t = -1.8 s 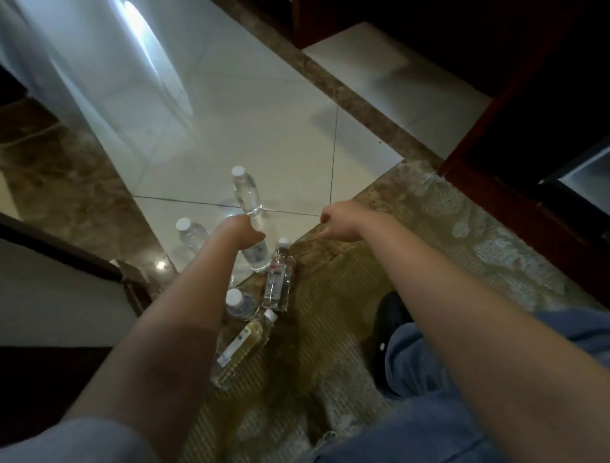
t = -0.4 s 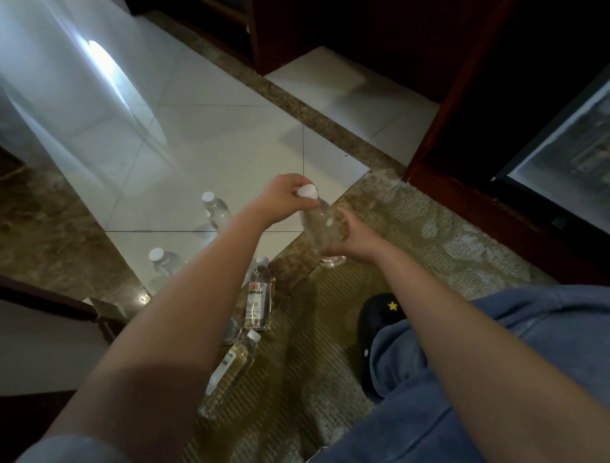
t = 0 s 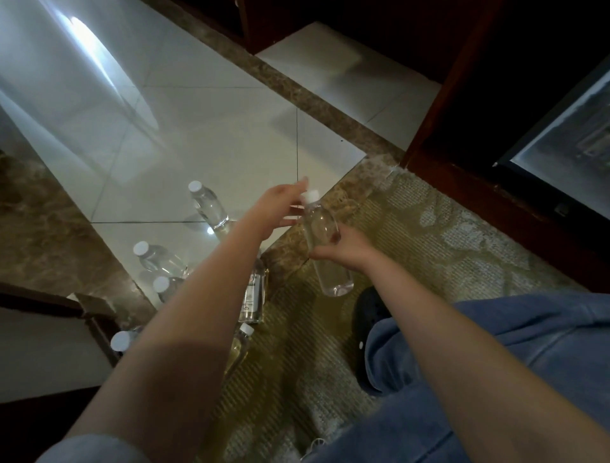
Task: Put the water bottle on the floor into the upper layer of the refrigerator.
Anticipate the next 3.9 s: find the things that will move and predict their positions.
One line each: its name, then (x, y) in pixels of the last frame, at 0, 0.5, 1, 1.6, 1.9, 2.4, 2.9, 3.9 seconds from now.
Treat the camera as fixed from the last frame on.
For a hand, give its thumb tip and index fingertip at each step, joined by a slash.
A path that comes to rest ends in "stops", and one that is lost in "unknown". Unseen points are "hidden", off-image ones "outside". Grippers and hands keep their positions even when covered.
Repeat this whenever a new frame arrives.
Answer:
clear unlabeled water bottle: (326, 244) (313, 237) (316, 240) (357, 209) (429, 166) outside outside outside
red-labeled water bottle: (254, 289) (254, 289) (254, 283) (283, 222) (333, 175) (548, 89) outside outside
left hand: (309, 182)/(310, 196) (266, 268)/(242, 271) (269, 281)/(247, 280) (299, 222)/(275, 212) (353, 183)/(327, 164) (571, 105)/(527, 72) outside outside
right hand: (306, 252)/(318, 231) (298, 245)/(310, 225) (300, 249)/(311, 233) (337, 219)/(351, 201) (403, 179)/(426, 159) outside outside outside

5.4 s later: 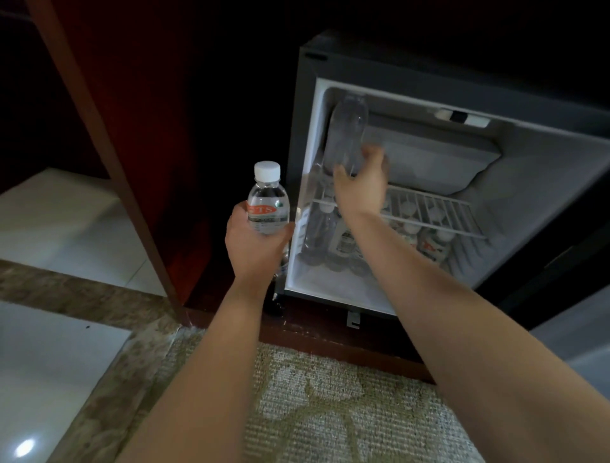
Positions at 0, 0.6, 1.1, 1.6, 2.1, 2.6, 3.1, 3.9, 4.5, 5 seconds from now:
red-labeled water bottle: (269, 218) (318, 228) (389, 180) (391, 159) (381, 149) (380, 149) (385, 157) stops
left hand: (292, 225)/(262, 207) (348, 213)/(305, 200) (337, 199)/(303, 189) (332, 197)/(279, 179) (328, 200)/(278, 177) (315, 209)/(280, 183) (338, 212)/(318, 200) (107, 394)/(120, 383) unknown
right hand: (340, 165)/(360, 149) (305, 282)/(313, 234) (362, 208)/(366, 202) (359, 185)/(373, 175) (354, 176)/(379, 161) (353, 172)/(386, 165) (378, 224)/(381, 218) (192, 373)/(214, 347) unknown

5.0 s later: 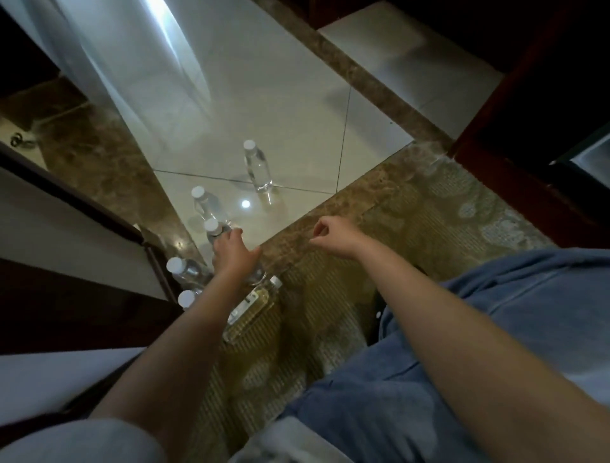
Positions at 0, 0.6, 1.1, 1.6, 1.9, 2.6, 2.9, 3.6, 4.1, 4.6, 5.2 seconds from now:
red-labeled water bottle: (252, 270) (256, 262) (332, 226) (331, 240) (328, 246) (333, 244) (350, 230) (498, 128) outside outside outside
red-labeled water bottle: (252, 309) (252, 309) (252, 309) (252, 309) (259, 298) (262, 300) (291, 263) (436, 129) hidden outside outside
left hand: (260, 246)/(239, 231) (255, 246)/(247, 241) (324, 188)/(314, 181) (274, 223)/(275, 231) (276, 302)/(260, 292) (275, 302)/(262, 292) (304, 265)/(285, 247) (398, 135)/(370, 111) outside outside outside
right hand: (308, 240)/(313, 236) (321, 243)/(325, 237) (313, 248)/(323, 209) (310, 255)/(326, 227) (309, 261)/(326, 234) (314, 259)/(331, 231) (327, 242)/(347, 215) (444, 137)/(487, 113) outside outside outside

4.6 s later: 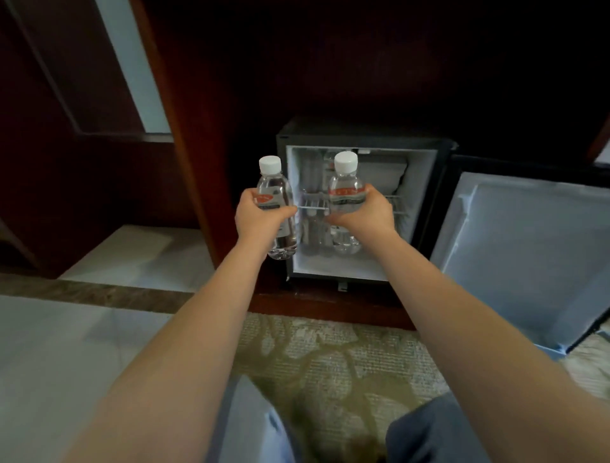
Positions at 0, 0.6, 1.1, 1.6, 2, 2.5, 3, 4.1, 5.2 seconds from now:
red-labeled water bottle: (346, 203) (371, 183) (379, 177) (374, 176) (373, 175) (360, 178) (354, 175) stops
red-labeled water bottle: (276, 208) (318, 181) (327, 174) (324, 173) (325, 174) (325, 174) (324, 174) (364, 189) (373, 174)
left hand: (296, 208)/(270, 194) (327, 192)/(308, 179) (335, 185)/(317, 171) (332, 185)/(316, 172) (333, 186)/(316, 171) (333, 186)/(318, 171) (334, 186)/(319, 171) (379, 187)/(360, 184) (359, 209)/(347, 205)
right hand: (324, 215)/(345, 194) (356, 188)/(376, 173) (364, 181)/(383, 171) (363, 176)/(383, 165) (359, 187)/(379, 170) (350, 182)/(363, 175) (342, 181)/(360, 164) (359, 209)/(362, 198) (364, 184)/(375, 173)

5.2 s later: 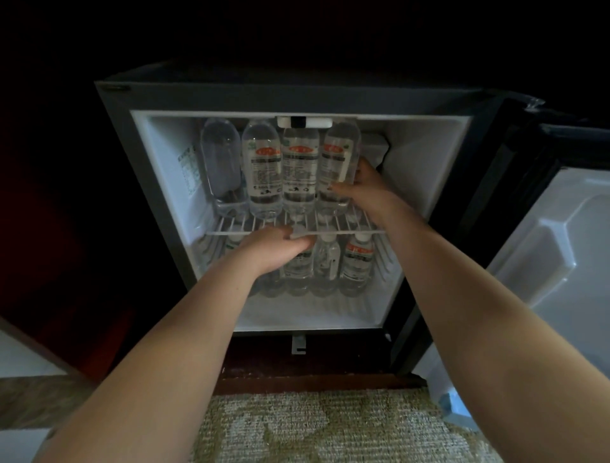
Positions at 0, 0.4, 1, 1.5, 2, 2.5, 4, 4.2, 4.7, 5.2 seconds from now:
left hand: (316, 235)/(295, 223) (306, 219)/(298, 220) (177, 328)/(175, 334) outside unknown
right hand: (322, 184)/(337, 163) (335, 187)/(353, 178) (241, 335)/(255, 330) unknown

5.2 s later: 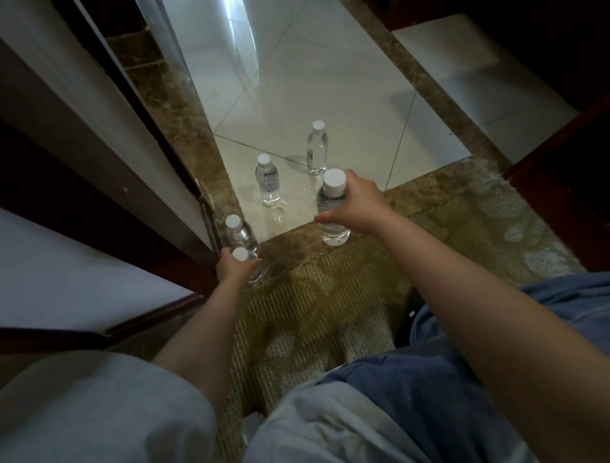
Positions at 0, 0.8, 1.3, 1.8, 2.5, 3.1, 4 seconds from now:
red-labeled water bottle: (334, 208) (427, 178) outside outside outside outside outside
labeled water bottle with white cap: (244, 270) (328, 228) (568, 104) outside outside outside outside
left hand: (259, 260)/(234, 251) (341, 221)/(318, 209) (589, 97)/(544, 71) outside outside outside outside
right hand: (312, 216)/(331, 178) (407, 178)/(431, 149) outside outside outside outside outside

